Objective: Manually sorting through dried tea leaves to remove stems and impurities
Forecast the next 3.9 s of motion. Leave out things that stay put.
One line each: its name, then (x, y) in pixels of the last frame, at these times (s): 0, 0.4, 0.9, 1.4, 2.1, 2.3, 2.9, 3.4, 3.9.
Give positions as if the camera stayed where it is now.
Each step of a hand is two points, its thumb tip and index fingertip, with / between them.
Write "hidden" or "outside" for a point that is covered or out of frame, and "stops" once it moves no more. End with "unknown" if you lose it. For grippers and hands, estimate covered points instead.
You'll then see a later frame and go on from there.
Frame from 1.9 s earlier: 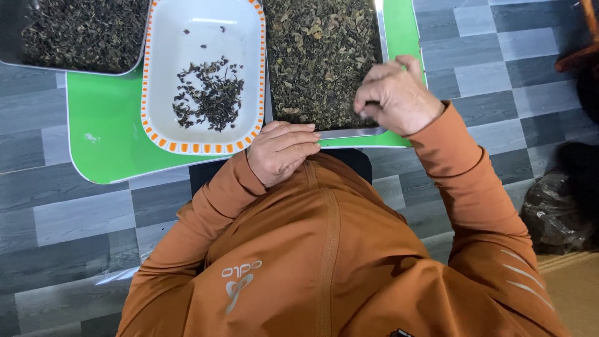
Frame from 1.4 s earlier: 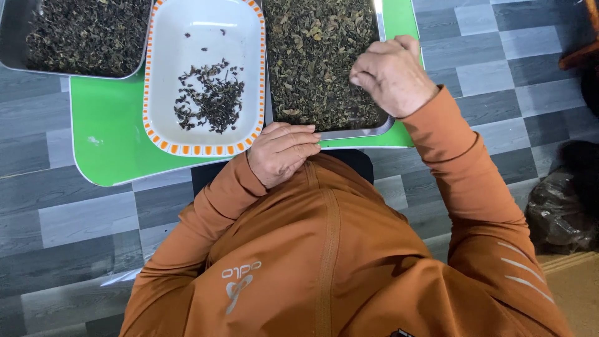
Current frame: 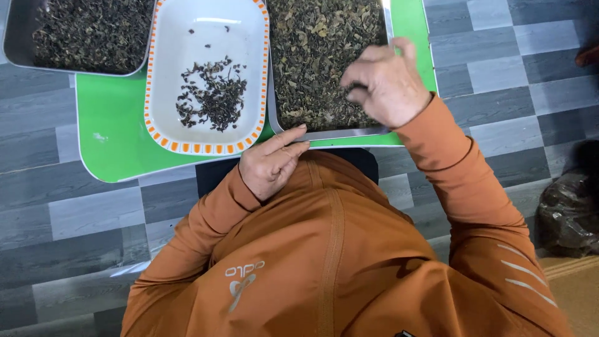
small dark tea fragment: hidden hidden hidden (347, 65) (260, 74) hidden hidden hidden hidden
left hand: (294, 151)/(307, 145) (296, 151)/(308, 147) (295, 152)/(308, 148) (295, 154)/(308, 148) (295, 154)/(309, 148) (295, 154)/(309, 149) (299, 152)/(309, 150) (295, 160)/(311, 157) (296, 155)/(310, 155)
right hand: (343, 95)/(339, 84) (330, 123)/(323, 118) (326, 103)/(330, 100) (347, 69)/(345, 67) (262, 70)/(264, 77) (241, 71)/(243, 78) (314, 121)/(310, 109) (324, 113)/(317, 108) (313, 112)/(295, 89)

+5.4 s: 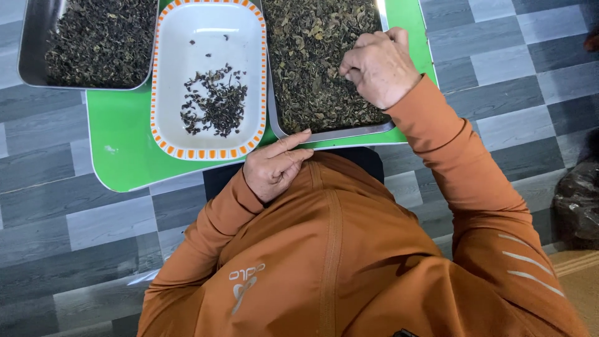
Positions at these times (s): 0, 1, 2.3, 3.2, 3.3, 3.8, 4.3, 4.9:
right hand: (352, 72)/(342, 76) (341, 82)/(337, 82) (266, 61)/(266, 66) (353, 76)/(344, 78) (340, 84)/(333, 81) (340, 75)/(340, 75) (346, 69)/(342, 73) (345, 62)/(341, 70)

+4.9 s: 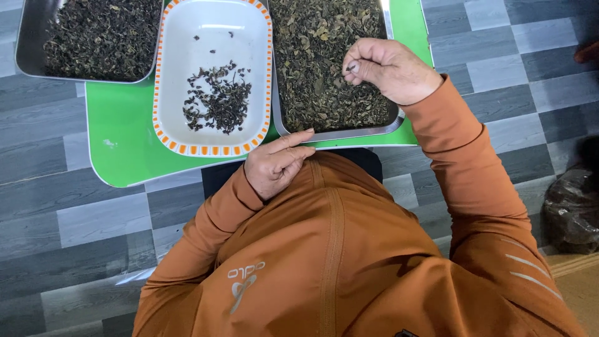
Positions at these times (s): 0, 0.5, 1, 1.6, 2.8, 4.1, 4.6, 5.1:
small dark tea fragment: hidden hidden hidden hidden hidden (328, 68) (344, 53) (344, 57)
right hand: (350, 63)/(346, 71) (353, 67)/(348, 70) (352, 100)/(327, 93) (377, 73)/(356, 82) (373, 66)/(367, 66) (326, 71)/(326, 65) (345, 60)/(328, 53) (344, 63)/(326, 51)

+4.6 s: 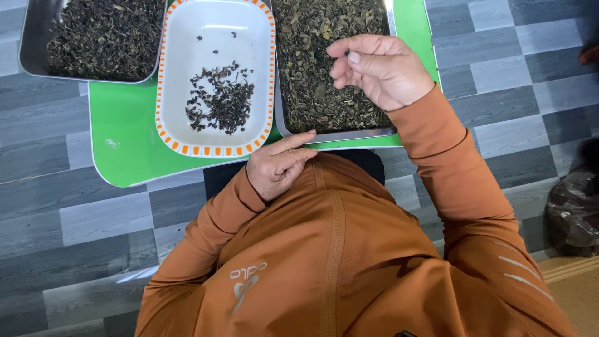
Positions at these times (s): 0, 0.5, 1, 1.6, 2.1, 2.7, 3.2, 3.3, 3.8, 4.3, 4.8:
small dark tea fragment: (347, 53) (347, 57) (309, 64) hidden hidden hidden hidden hidden hidden hidden hidden
right hand: (348, 60)/(331, 53) (347, 64)/(329, 51) (309, 70)/(291, 62) (287, 58)/(287, 52) (333, 99)/(335, 91) (337, 98)/(337, 93) (356, 79)/(357, 80) (355, 97)/(361, 78) (350, 101)/(348, 89) (357, 75)/(351, 67) (358, 76)/(356, 69)

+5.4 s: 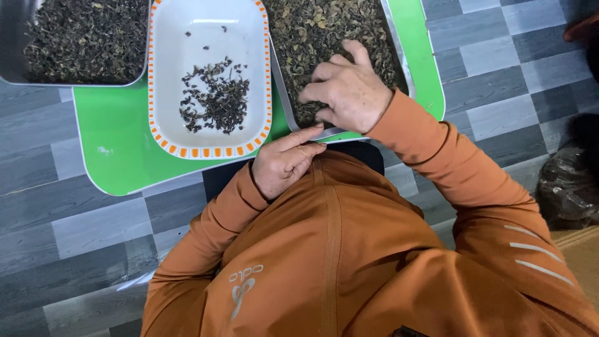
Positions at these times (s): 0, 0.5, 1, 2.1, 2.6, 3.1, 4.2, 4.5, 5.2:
right hand: (320, 115)/(306, 101) (347, 77)/(351, 79) (312, 96)/(313, 84) (364, 84)/(349, 80) (346, 93)/(334, 87) (339, 80)/(338, 76) (347, 89)/(333, 88) (355, 74)/(340, 73) (360, 48)/(351, 63)

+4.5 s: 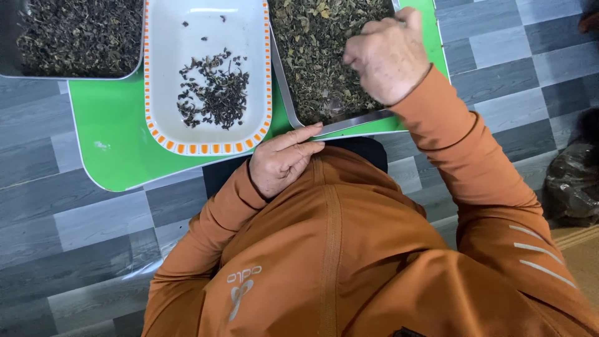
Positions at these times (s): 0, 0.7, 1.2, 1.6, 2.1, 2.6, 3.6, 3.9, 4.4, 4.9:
right hand: (358, 67)/(343, 66) (363, 39)/(354, 55) (336, 85)/(338, 88) (361, 58)/(353, 64) (340, 71)/(325, 64) (331, 77)/(333, 77) (357, 45)/(355, 57) (358, 36)/(357, 51) (328, 79)/(315, 75) (324, 85)/(317, 79)

